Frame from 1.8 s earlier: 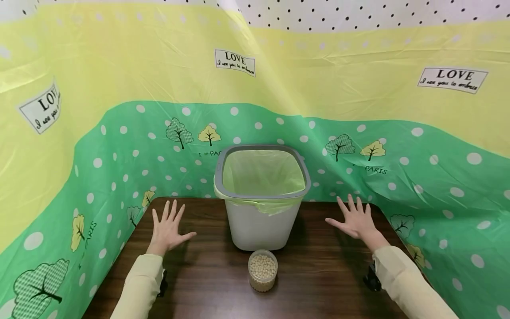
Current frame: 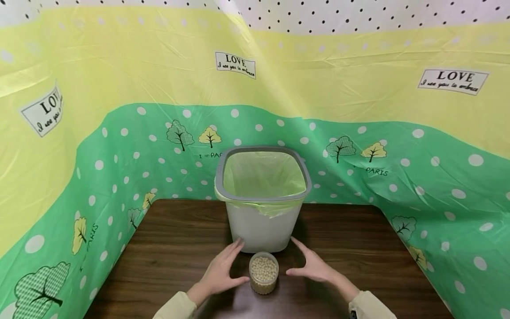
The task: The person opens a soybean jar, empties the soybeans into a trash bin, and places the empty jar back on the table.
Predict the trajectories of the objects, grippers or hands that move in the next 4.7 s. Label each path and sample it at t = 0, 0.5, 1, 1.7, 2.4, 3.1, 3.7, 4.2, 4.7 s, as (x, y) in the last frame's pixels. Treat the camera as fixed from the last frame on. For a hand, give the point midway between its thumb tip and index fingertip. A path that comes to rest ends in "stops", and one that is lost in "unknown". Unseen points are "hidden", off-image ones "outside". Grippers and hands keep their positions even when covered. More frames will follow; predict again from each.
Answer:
clear plastic jar: (264, 274) (263, 273) (263, 273) (263, 255) (270, 244) (270, 250) (272, 250) (275, 249) (278, 245)
round translucent jar lid: (264, 268) (263, 268) (263, 268) (261, 251) (265, 237) (264, 240) (267, 240) (271, 239) (273, 235)
soybeans: (264, 273) (263, 273) (263, 272) (263, 255) (270, 244) (270, 249) (272, 249) (275, 248) (277, 244)
left hand: (253, 262) (266, 269) (268, 271) (264, 252) (267, 239) (269, 240) (271, 240) (275, 239) (272, 236)
right hand: (297, 255) (280, 273) (272, 274) (273, 257) (278, 240) (279, 245) (281, 247) (284, 247) (286, 241)

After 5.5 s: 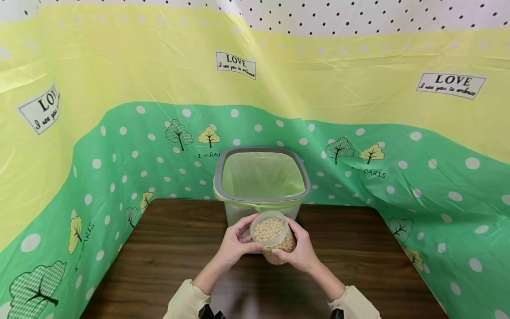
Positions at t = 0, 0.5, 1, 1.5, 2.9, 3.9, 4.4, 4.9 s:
clear plastic jar: (273, 238) (274, 247) (274, 241) (275, 251) (275, 244) (278, 243) (277, 245) (277, 239)
round translucent jar lid: (269, 229) (271, 236) (271, 232) (272, 241) (271, 237) (275, 235) (273, 237) (273, 230)
soybeans: (273, 237) (274, 245) (274, 240) (275, 250) (274, 243) (278, 242) (277, 244) (276, 238)
right hand: (282, 234) (282, 241) (282, 238) (285, 244) (283, 243) (287, 242) (286, 243) (285, 238)

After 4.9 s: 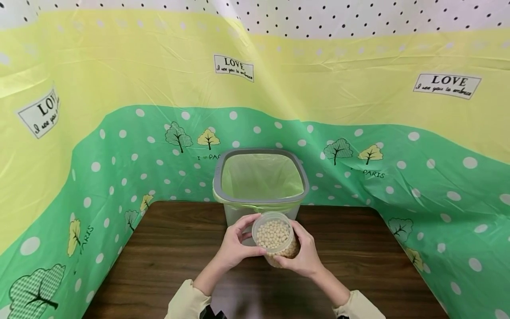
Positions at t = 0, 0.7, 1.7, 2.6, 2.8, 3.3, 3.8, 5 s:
clear plastic jar: (276, 240) (280, 240) (296, 241) (301, 242) (302, 241) (303, 242) (307, 241) (316, 230)
round translucent jar lid: (272, 231) (254, 222) (204, 250) (201, 268) stops
soybeans: (275, 238) (279, 238) (296, 239) (300, 240) (301, 239) (303, 239) (306, 238) (316, 227)
left hand: (272, 233) (254, 225) (205, 253) (204, 271) (203, 274) (202, 276) (204, 256) (233, 188)
right hand: (284, 239) (288, 237) (305, 238) (312, 240) (313, 239) (314, 239) (318, 239) (327, 228)

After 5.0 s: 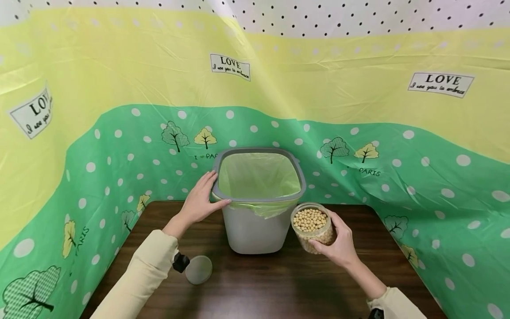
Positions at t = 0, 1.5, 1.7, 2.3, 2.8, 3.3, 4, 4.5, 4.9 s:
clear plastic jar: (313, 228) (311, 166) (307, 165) (306, 163) (306, 162) (304, 160) (303, 160) (302, 157) (300, 154)
soybeans: (312, 225) (311, 167) (307, 166) (303, 166) (303, 166) (301, 164) (301, 166) (301, 164) (296, 165)
right hand: (324, 226) (321, 167) (317, 166) (317, 164) (314, 162) (315, 160) (313, 162) (312, 159) (311, 156)

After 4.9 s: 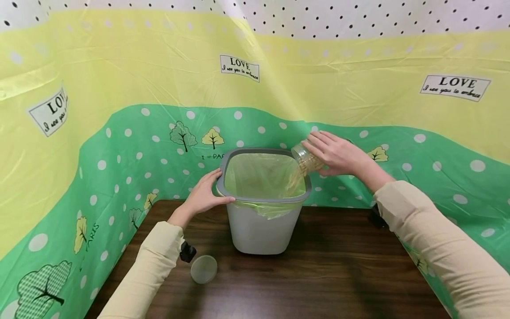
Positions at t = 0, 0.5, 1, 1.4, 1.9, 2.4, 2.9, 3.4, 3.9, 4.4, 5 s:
clear plastic jar: (308, 156) (303, 154) (302, 156) (310, 155) (326, 155) (339, 166) (344, 189) (337, 211) (330, 236) (317, 253) (321, 254)
right hand: (320, 158) (310, 155) (311, 159) (321, 157) (337, 156) (351, 167) (355, 188) (349, 209) (341, 234) (328, 251) (333, 253)

